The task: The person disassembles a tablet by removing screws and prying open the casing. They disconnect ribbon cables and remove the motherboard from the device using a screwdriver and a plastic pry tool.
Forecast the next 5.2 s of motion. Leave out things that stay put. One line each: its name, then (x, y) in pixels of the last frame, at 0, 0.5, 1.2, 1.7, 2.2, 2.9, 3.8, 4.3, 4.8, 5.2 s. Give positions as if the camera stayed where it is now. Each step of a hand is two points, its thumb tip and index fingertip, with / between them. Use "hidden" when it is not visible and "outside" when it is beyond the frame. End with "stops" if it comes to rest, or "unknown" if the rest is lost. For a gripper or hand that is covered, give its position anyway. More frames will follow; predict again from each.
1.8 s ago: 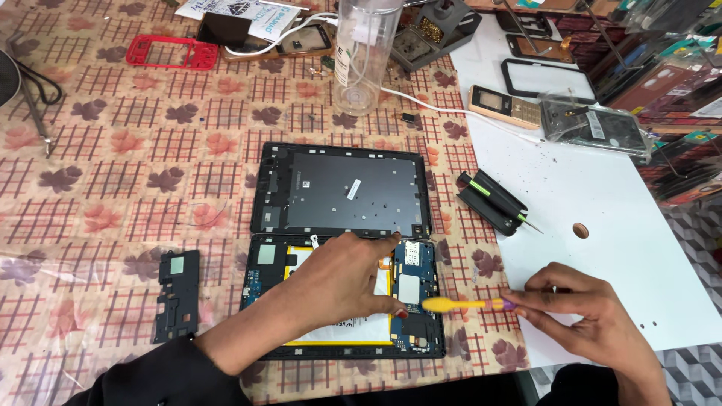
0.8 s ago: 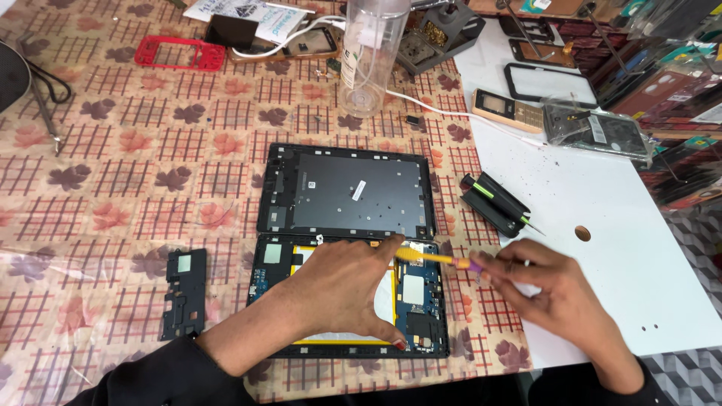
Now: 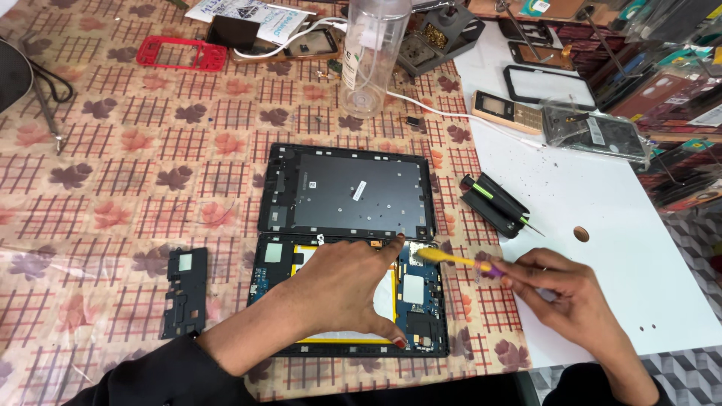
yellow and purple toothbrush: (487, 267) (501, 272) (482, 302) (482, 305) (479, 295) (530, 222) (492, 229) stops
blue tablet motherboard: (417, 281) (417, 281) (417, 281) (417, 281) (417, 281) (417, 281) (448, 254) (458, 255) (444, 279) (434, 290)
left hand: (396, 358)/(391, 234) (396, 357)/(393, 233) (397, 356)/(393, 235) (397, 358)/(395, 235) (399, 356)/(394, 236) (399, 351)/(400, 232) (421, 263)/(417, 220) (405, 260)/(413, 229) (395, 270)/(403, 265) (395, 263)/(405, 253)
right hand: (512, 288)/(498, 262) (519, 288)/(507, 264) (509, 314)/(485, 289) (516, 319)/(494, 294) (506, 304)/(486, 284) (545, 245)/(543, 217) (468, 274)/(475, 215) (490, 261)/(496, 246) (464, 311)/(460, 293) (450, 320)/(451, 311)

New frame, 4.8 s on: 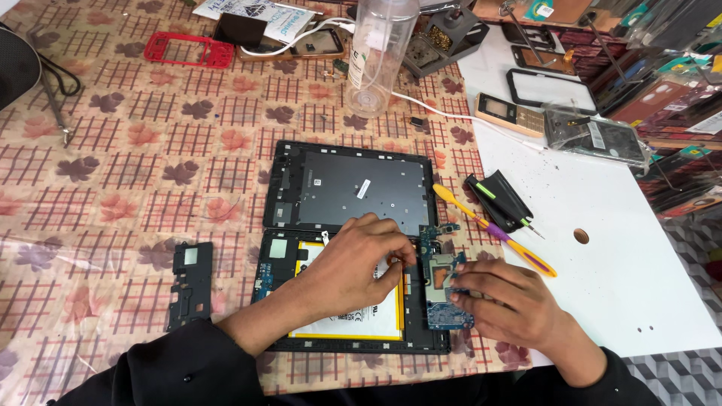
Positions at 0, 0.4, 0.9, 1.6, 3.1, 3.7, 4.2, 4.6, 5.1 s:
blue tablet motherboard: (444, 279) (434, 289) (426, 295) stops
left hand: (396, 269)/(404, 264) (396, 262)/(406, 253) (396, 260)/(402, 257) (391, 257)/(393, 253) (422, 363)/(438, 229) (423, 357)/(442, 227) (424, 356)/(433, 230) (379, 275)/(389, 260) (374, 272)/(380, 262)
right hand: (463, 311)/(460, 293) (449, 319)/(451, 310) (447, 327)/(437, 312) (447, 330)/(437, 318) (458, 345)/(436, 322) (451, 364)/(435, 316) (449, 363)/(432, 313) (440, 332)/(431, 300) (438, 331)/(430, 302)

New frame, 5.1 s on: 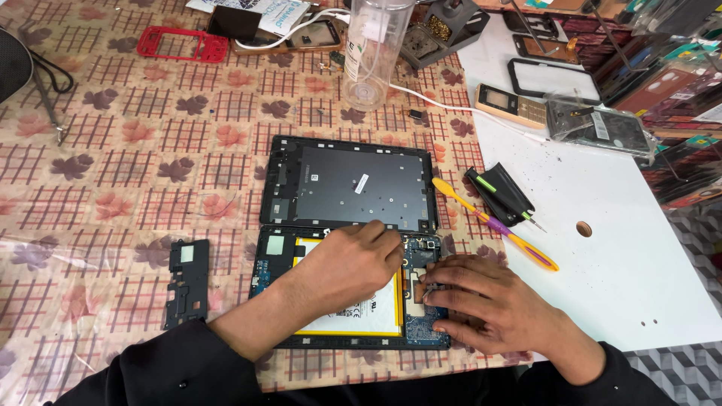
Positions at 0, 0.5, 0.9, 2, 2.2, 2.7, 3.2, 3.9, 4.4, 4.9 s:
left hand: (374, 267)/(381, 257) (381, 264)/(393, 250) (381, 263)/(393, 251) (383, 269)/(391, 255) (383, 271)/(389, 256) (380, 271)/(379, 265) (389, 293)/(391, 287) (387, 277)/(390, 270) (389, 289)/(394, 286) (391, 297)/(407, 291)
right hand: (439, 326)/(431, 297) (440, 326)/(432, 298) (439, 326)/(431, 298) (440, 301)/(418, 279) (441, 305)/(417, 282) (436, 300)/(413, 281) (451, 278)/(422, 276) (445, 290)/(419, 293) (451, 286)/(416, 286) (456, 277)/(434, 268)

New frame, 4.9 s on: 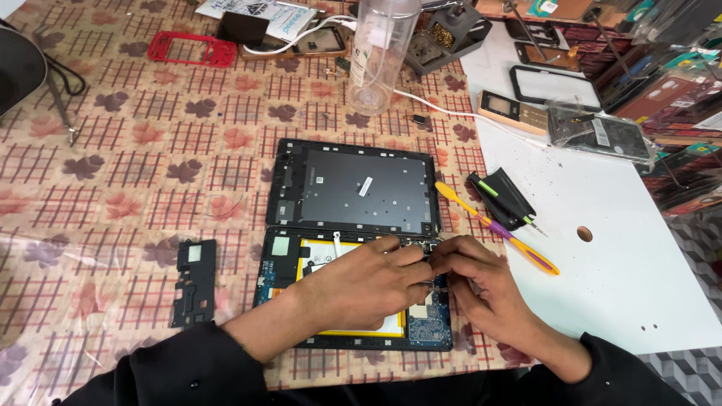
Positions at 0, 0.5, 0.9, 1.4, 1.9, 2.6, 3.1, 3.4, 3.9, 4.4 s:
black plastic motherboard cover: (194, 283) (194, 283) (194, 283) (224, 283) (370, 273) (410, 264) (321, 254) (272, 249) (198, 241) (198, 241)
black and green screwdriver: (503, 201) (503, 201) (503, 201) (503, 201) (503, 201) (503, 201) (503, 201) (496, 204) (497, 199) (514, 155)
left hand: (393, 299)/(409, 294) (383, 285)/(414, 264) (200, 363)/(211, 203) (234, 328)/(248, 185) (378, 251)/(399, 222) (410, 236)/(429, 217) (248, 198)/(245, 200) (265, 214)/(253, 217) (369, 274)/(363, 262) (328, 186)/(327, 179)
right hand: (458, 281)/(436, 272) (462, 269)/(442, 267) (459, 270)/(442, 268) (455, 268)/(438, 266) (449, 258)/(437, 240) (444, 265)/(439, 222) (465, 233)/(463, 207) (472, 213)/(477, 187) (497, 199)/(502, 172) (509, 175)/(544, 121)

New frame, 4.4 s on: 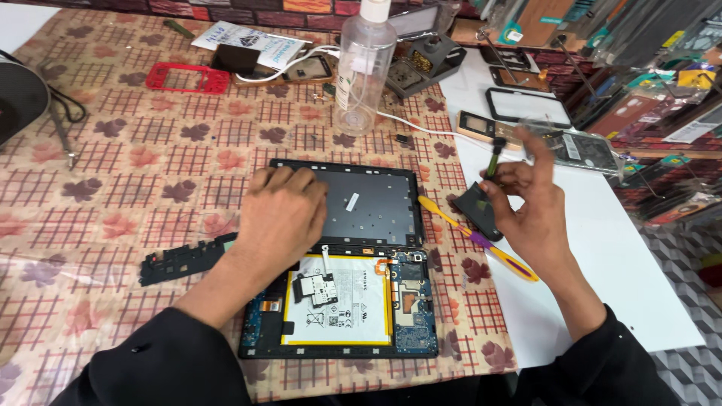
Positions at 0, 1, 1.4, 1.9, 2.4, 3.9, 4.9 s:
black and green screwdriver: (492, 169) (403, 182) (435, 189) (459, 213) (456, 216) (456, 223) (457, 213)
left hand: (319, 203)/(317, 197) (375, 274)/(374, 260) (381, 287)/(394, 260) (403, 297)/(407, 265) (399, 292)/(407, 266) (406, 284)/(408, 263) (406, 300)/(415, 262)
right hand: (491, 188)/(520, 137) (401, 189)/(427, 148) (434, 198)/(466, 158) (454, 224)/(492, 182) (453, 227)/(488, 188) (452, 238)/(490, 198) (454, 224)/(492, 182)

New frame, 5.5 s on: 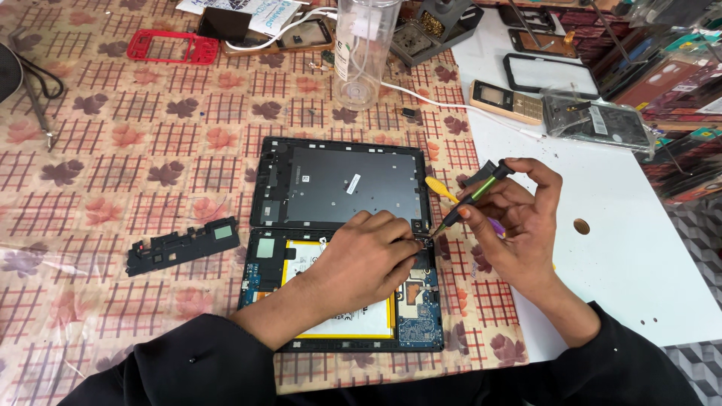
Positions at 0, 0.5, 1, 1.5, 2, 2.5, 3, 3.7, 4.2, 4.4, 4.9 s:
left hand: (409, 265)/(413, 253) (407, 264)/(413, 252) (401, 269)/(411, 253) (402, 269)/(413, 251) (403, 270)/(412, 252) (403, 269)/(413, 253) (405, 274)/(414, 255) (387, 213)/(403, 197) (375, 201)/(387, 193) (369, 196)/(380, 188) (358, 182)/(368, 169)
right hand: (467, 210)/(510, 165) (472, 207)/(515, 165) (473, 210)/(518, 168) (475, 213)/(519, 173) (476, 212)/(520, 172) (476, 214)/(520, 174) (463, 231)/(490, 190) (461, 217)/(495, 182) (453, 229)/(478, 192) (451, 222)/(484, 192) (450, 209)/(494, 165)

